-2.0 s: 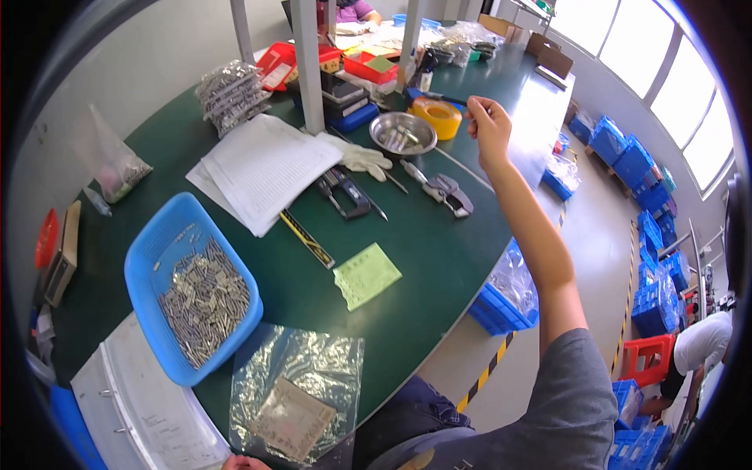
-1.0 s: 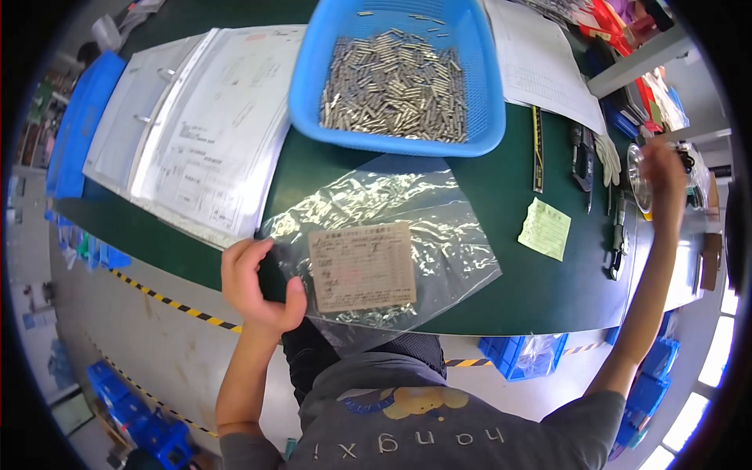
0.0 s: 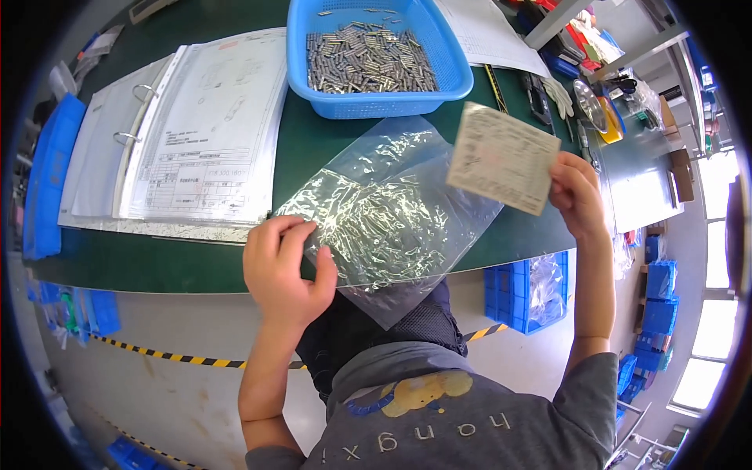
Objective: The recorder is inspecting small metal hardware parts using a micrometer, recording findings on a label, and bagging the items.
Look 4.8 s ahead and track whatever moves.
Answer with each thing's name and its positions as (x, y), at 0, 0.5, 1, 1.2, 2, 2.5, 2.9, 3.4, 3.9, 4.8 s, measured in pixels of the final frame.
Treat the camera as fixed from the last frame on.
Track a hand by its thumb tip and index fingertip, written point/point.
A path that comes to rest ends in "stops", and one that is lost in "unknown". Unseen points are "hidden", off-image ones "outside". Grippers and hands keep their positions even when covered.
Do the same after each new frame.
beige paper label card: (503, 159) (534, 190) (554, 174) (579, 155) (493, 151) (453, 199) (428, 189) (467, 164) (475, 137) (388, 40)
small clear plastic bag: (388, 221) (384, 232) (394, 231) (404, 232) (416, 233) (406, 224) (389, 205) (431, 170) (446, 100) outside
left hand: (320, 248)/(310, 226) (431, 155)/(447, 149) (438, 136)/(438, 136) (441, 133)/(443, 131) (446, 162)/(465, 156) (447, 134)/(459, 131) (417, 117)/(426, 100) (371, 115)/(365, 76) (390, 24)/(402, 18) unknown
right hand: (552, 168)/(550, 175) (572, 209)/(569, 214) (591, 195)/(588, 201) (609, 184)/(605, 186) (531, 167)/(529, 168) (514, 168)/(501, 170) (498, 177)/(498, 168) (566, 173)/(571, 172) (561, 149)/(566, 148) (553, 14)/outside

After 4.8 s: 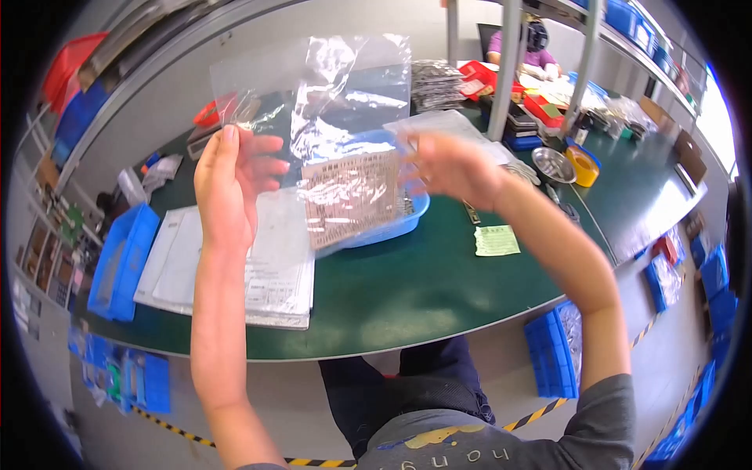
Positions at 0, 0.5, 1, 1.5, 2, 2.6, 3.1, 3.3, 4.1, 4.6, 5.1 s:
beige paper label card: (351, 197) (322, 232) (338, 231) (335, 258) (332, 304) (327, 342) (343, 312) (498, 295) hidden hidden hidden
small clear plastic bag: (323, 135) (292, 183) (339, 220) (342, 239) (337, 306) (330, 344) (344, 316) (495, 299) hidden hidden hidden
blue basket of metal pins: (370, 188) (370, 188) (370, 188) (370, 188) (370, 188) (377, 205) (547, 311) (656, 359) hidden hidden hidden
left hand: (224, 136)/(246, 142) (187, 182)/(205, 179) (298, 246)/(282, 215) (305, 266)/(310, 238) (304, 309)/(301, 289) (305, 343)/(302, 336) (324, 305)/(326, 263) (501, 290)/(512, 284) (667, 392)/(663, 395) (691, 394)/(689, 396) (706, 298)/(703, 304)
right hand: (412, 148)/(393, 137) (366, 208)/(353, 208) (382, 214)/(373, 210) (384, 232)/(375, 156) (352, 301)/(331, 283) (404, 261)/(394, 269) (518, 438)/(520, 408) outside/(587, 451) unknown

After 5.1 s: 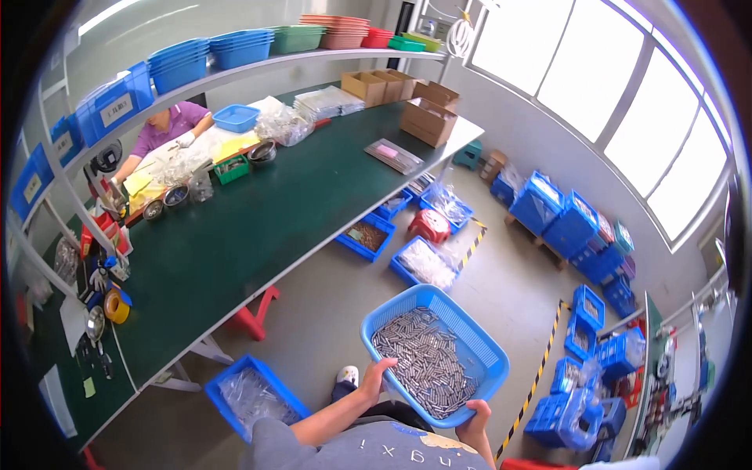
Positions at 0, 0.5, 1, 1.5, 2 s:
beige paper label card: hidden (323, 251) (294, 173) (294, 154) (302, 134)
small clear plastic bag: hidden (324, 252) (294, 174) (296, 155) (303, 135)
blue basket of metal pins: (434, 354) (416, 209) (344, 143) (305, 129) (291, 104)
left hand: (389, 357)/(390, 362) (317, 248)/(315, 246) (294, 159)/(289, 176) (282, 150)/(283, 157) (289, 127)/(291, 136)
right hand: (471, 402)/(462, 383) (463, 229)/(448, 229) (384, 129)/(368, 138) (329, 103)/(321, 116) (301, 93)/(305, 95)

